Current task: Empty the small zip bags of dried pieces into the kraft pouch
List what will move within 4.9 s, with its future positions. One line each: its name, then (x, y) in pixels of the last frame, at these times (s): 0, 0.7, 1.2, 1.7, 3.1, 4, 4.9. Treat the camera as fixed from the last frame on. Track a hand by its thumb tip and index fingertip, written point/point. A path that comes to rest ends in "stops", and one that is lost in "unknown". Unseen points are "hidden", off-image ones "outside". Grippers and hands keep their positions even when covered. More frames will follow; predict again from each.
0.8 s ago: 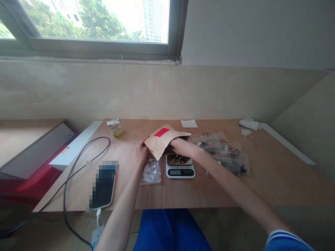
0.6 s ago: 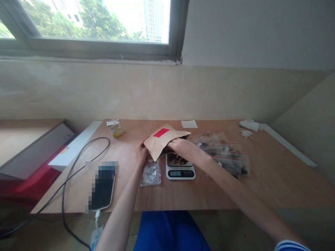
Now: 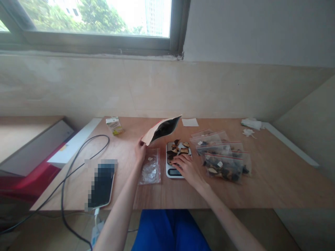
small clear zip bag: (150, 167) (150, 167) (150, 167) (150, 167) (151, 165) (161, 175) (160, 152)
left hand: (146, 144)/(146, 136) (151, 140)/(150, 139) (158, 145)/(155, 139) (147, 139)/(146, 133) (155, 179)/(152, 168) (144, 172)/(143, 169) (151, 155)/(149, 151)
right hand: (174, 164)/(172, 163) (162, 124)/(159, 117) (161, 113)/(161, 115) (169, 124)/(169, 117) (157, 174)/(155, 170) (184, 166)/(181, 163) (180, 155)/(181, 152)

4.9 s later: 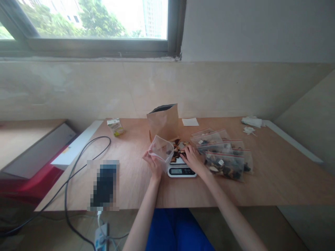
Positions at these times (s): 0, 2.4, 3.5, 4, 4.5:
heap of dried pieces: (180, 150) (179, 147) (179, 146) (184, 147) (161, 150)
right hand: (181, 154)/(182, 151) (174, 148)/(175, 147) (174, 148)/(174, 146) (180, 139)/(179, 146) (164, 138)/(161, 141)

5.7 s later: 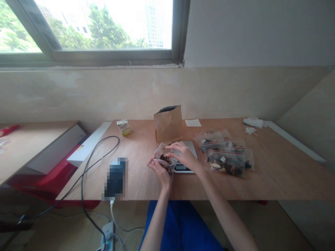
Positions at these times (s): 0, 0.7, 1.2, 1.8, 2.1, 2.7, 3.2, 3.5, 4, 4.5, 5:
small clear zip bag: (164, 158) (178, 161) (181, 167) (187, 171) (188, 171) (188, 172) stops
heap of dried pieces: (166, 160) (180, 166) (180, 171) (188, 174) (189, 174) (189, 174) (189, 177) stops
left hand: (155, 160)/(154, 158) (163, 158)/(159, 156) (166, 159)/(167, 165) (170, 163)/(172, 165) (171, 164)/(173, 164) (170, 164)/(172, 165) (172, 165)/(172, 167) (173, 165)/(173, 166) (177, 165)/(177, 166) (175, 166)/(176, 167) (178, 167)/(178, 167)
right hand: (167, 152)/(165, 148) (190, 160)/(190, 162) (202, 163)/(196, 165) (204, 161)/(199, 163) (209, 162)/(202, 164) (206, 164)/(201, 166) (202, 167)/(202, 167) (200, 167)/(198, 166) (197, 165)/(195, 164) (198, 167)/(196, 166) (194, 168)/(192, 166)

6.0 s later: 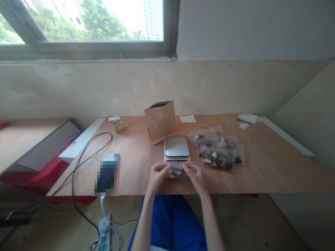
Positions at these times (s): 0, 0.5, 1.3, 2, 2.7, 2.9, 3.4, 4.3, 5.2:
small clear zip bag: (177, 171) (177, 171) (177, 172) (178, 173) (179, 171) (177, 170) (182, 170) (217, 163) (217, 165)
heap of dried pieces: (177, 173) (177, 173) (178, 175) (178, 176) (179, 175) (177, 175) (183, 174) (220, 170) (216, 171)
left hand: (171, 165)/(171, 166) (172, 165)/(172, 165) (176, 165)/(176, 165) (175, 167)/(177, 166) (178, 164)/(178, 165) (177, 164)/(177, 165) (169, 158)/(178, 163) (122, 160)/(122, 155) (117, 165)/(99, 170)
right hand: (183, 165)/(180, 166) (181, 165)/(183, 169) (180, 166)/(178, 167) (180, 165)/(178, 163) (182, 164)/(180, 166) (179, 165)/(179, 165) (195, 159)/(189, 161) (233, 146)/(228, 156) (222, 158)/(221, 153)

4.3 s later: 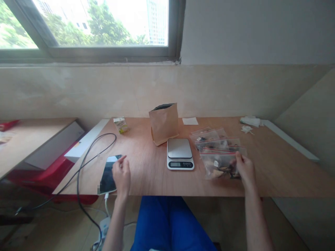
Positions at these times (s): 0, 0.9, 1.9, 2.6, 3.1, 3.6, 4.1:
small clear zip bag: (220, 165) (220, 167) (223, 170) (222, 169) (190, 146) (157, 151) (166, 150)
heap of dried pieces: (223, 172) (218, 173) (222, 175) (222, 174) hidden hidden (164, 150)
left hand: (126, 160)/(126, 156) (121, 165)/(103, 169) (118, 173)/(102, 166) (188, 179)/(194, 182) (178, 160)/(184, 164) (158, 148)/(161, 156) (147, 148)/(150, 158)
right hand: (236, 149)/(231, 159) (225, 161)/(224, 155) (223, 159)/(221, 156) (222, 157)/(221, 158) (191, 148)/(191, 150) (160, 152)/(160, 152) unknown

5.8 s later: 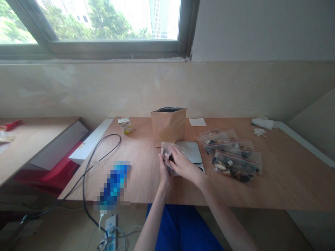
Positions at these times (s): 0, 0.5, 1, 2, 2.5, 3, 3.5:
small clear zip bag: (168, 156) (166, 151) stops
heap of dried pieces: (169, 160) (167, 157) (166, 155) (162, 152) stops
pinch of dark dried pieces: hidden hidden (167, 152) (174, 104) hidden hidden hidden
left hand: (161, 153)/(170, 148) (160, 147)/(165, 143) (162, 148)/(166, 146) (155, 147)/(161, 146) (154, 148)/(160, 144) (155, 148)/(162, 143) (155, 149)/(164, 145)

